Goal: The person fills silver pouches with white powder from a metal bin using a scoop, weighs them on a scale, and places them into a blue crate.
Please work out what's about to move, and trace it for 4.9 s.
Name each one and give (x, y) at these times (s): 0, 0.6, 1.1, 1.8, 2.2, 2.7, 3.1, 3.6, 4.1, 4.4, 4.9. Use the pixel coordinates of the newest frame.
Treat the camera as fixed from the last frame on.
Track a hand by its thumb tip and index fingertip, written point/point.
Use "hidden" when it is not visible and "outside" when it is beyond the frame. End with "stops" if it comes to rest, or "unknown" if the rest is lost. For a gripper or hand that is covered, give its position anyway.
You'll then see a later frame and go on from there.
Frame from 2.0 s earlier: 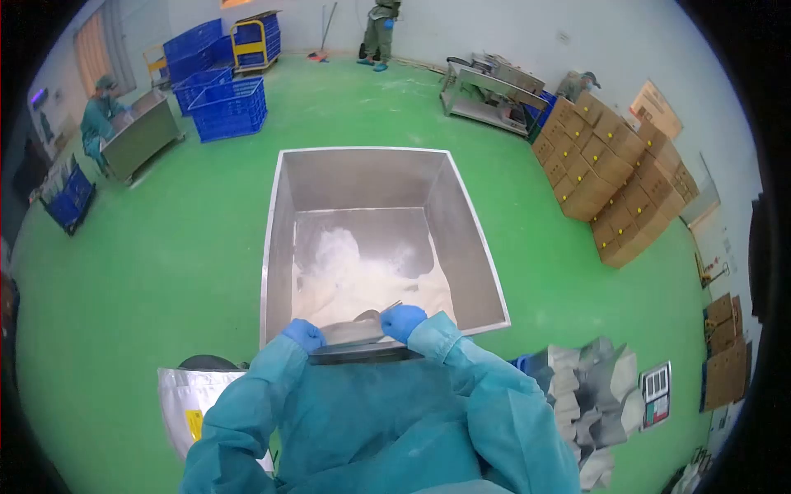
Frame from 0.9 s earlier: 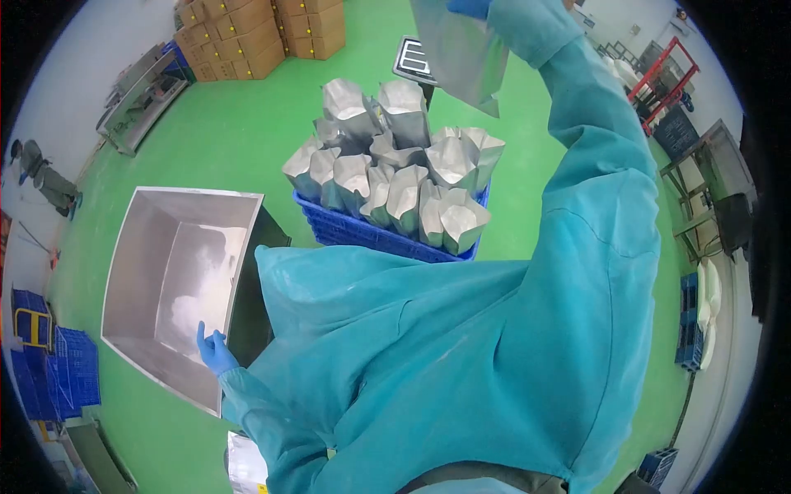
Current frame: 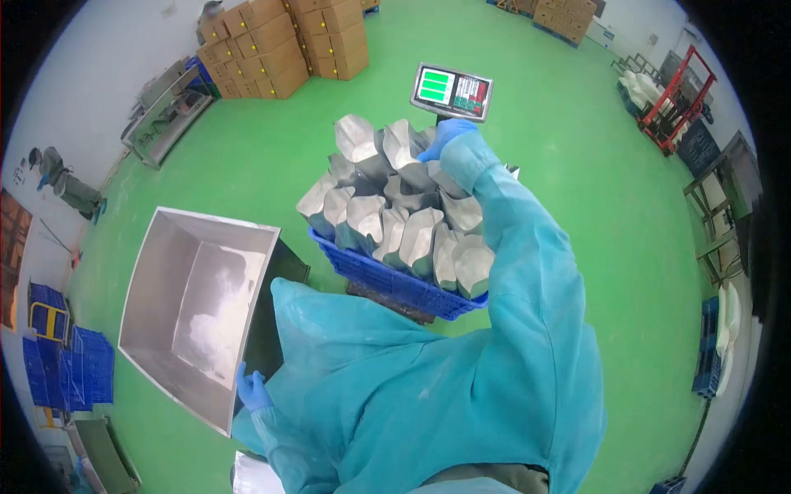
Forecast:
silver foil pouch: (447, 170) (451, 160) (450, 171) (442, 176) (413, 138) (414, 152) (434, 158) (440, 152) stops
silver foil pouch with yellow label: (256, 475) (256, 475) (256, 475) (256, 475) (256, 475) (256, 475) (256, 475) (256, 475) (256, 475) (264, 491) outside
left hand: (257, 376)/(242, 363) (260, 330)/(283, 309) (256, 371)/(263, 359) (98, 317)/(60, 325) (213, 344)/(182, 328) (209, 356)/(180, 338) (222, 366)/(196, 346) (229, 390)/(205, 374) (219, 419)/(204, 414) (272, 481)/(269, 487) (285, 475)/(288, 480)
right hand: (425, 155)/(444, 142) (286, 336)/(275, 313) (415, 123)/(417, 121) (430, 133)/(432, 130) (417, 135)/(426, 138) (402, 139)/(412, 143) (412, 120)/(418, 119) (260, 167)/(263, 164) (241, 330)/(234, 328) (239, 339)/(242, 336) (241, 346)/(246, 336)

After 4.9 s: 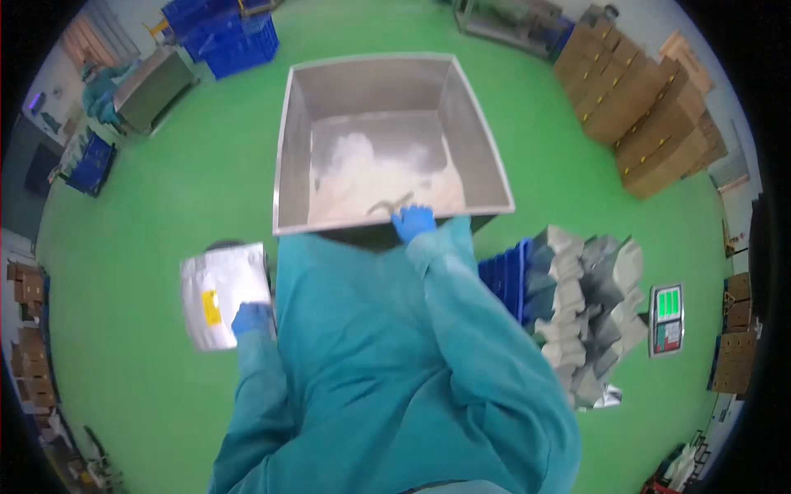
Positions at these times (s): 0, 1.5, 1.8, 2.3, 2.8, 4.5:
silver foil pouch with yellow label: (226, 296) (309, 243) (388, 205) (346, 194) (346, 198) hidden
left hand: (267, 308)/(261, 310) (311, 238)/(301, 243) (422, 272)/(429, 260) (328, 195)/(330, 197) (317, 201)/(315, 202) (307, 192)/(304, 186)
right hand: (394, 215)/(405, 215) (360, 244)/(362, 236) (364, 258)/(358, 242) (358, 219)/(352, 189) (454, 76)/(487, 39) unknown

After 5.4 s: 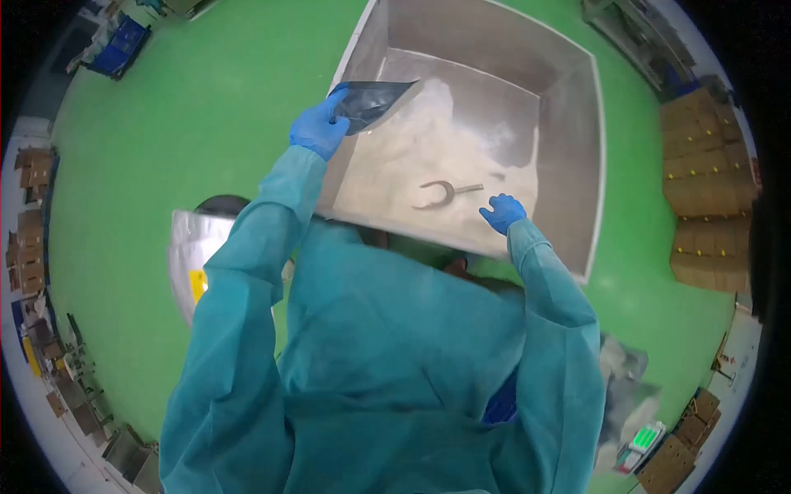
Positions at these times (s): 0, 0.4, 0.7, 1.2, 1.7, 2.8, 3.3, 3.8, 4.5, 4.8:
silver foil pouch with yellow label: (373, 104) (405, 82) (422, 92) (403, 73) (424, 101) (412, 120) (418, 115) stops
metal scoop: (442, 194) (440, 196) (531, 185) (495, 218) hidden (413, 112) (423, 154) (429, 185) (429, 120) (453, 209)
left hand: (343, 118)/(343, 89) (371, 88)/(379, 73) (392, 91)/(398, 80) (373, 66)/(380, 54) (397, 93)/(406, 84) (396, 118)/(399, 114) (395, 116)/(401, 115) (399, 120)/(406, 118) (393, 118)/(396, 115) (392, 121)/(399, 116)
right hand: (483, 211)/(494, 205) (457, 193)/(465, 193) (536, 189)/(539, 193) (496, 229)/(504, 232) (425, 221)/(428, 219) (426, 103)/(421, 103) (418, 196)/(421, 194) (450, 179)/(451, 176) (445, 117)/(434, 113) (462, 204)/(463, 206)

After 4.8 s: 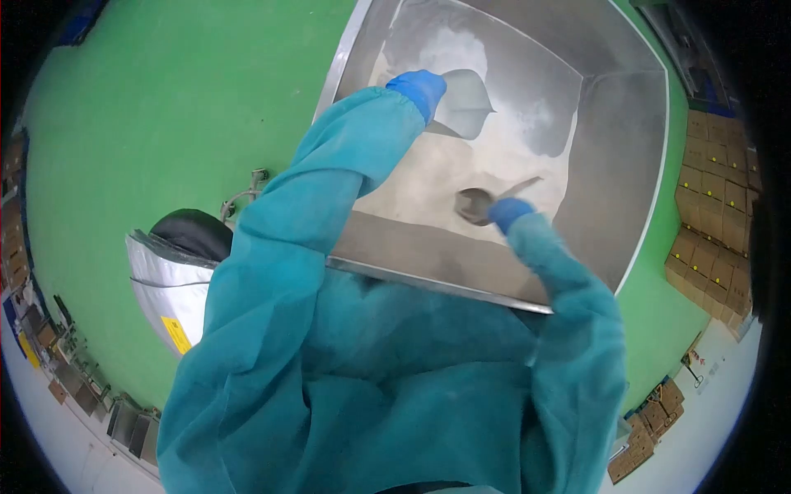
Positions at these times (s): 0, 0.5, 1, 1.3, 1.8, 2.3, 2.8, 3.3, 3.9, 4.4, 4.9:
silver foil pouch with yellow label: (462, 105) (455, 102) (455, 101) (451, 99) (453, 100) (452, 103) (451, 101) (439, 124) (455, 442) outside (587, 472)
metal scoop: (476, 206) (411, 206) (513, 112) (477, 95) (427, 177) (476, 98) (473, 179) stops
left hand: (423, 101)/(432, 94) (419, 103)/(430, 96) (421, 102)/(428, 95) (417, 92)/(420, 89) (415, 99)/(423, 96) (417, 98)/(422, 93) (432, 91)/(429, 89) (408, 155)/(406, 156) (428, 379)/(448, 367) (551, 477)/(573, 468) (557, 447)/(592, 431)
right hand: (494, 217)/(493, 217) (417, 205)/(420, 200) (554, 129)/(561, 127) (506, 110)/(503, 104) (456, 178)/(461, 181) (524, 102)/(540, 106) (500, 163)/(497, 157) (493, 155)/(495, 147) (445, 356)/(453, 338) unknown

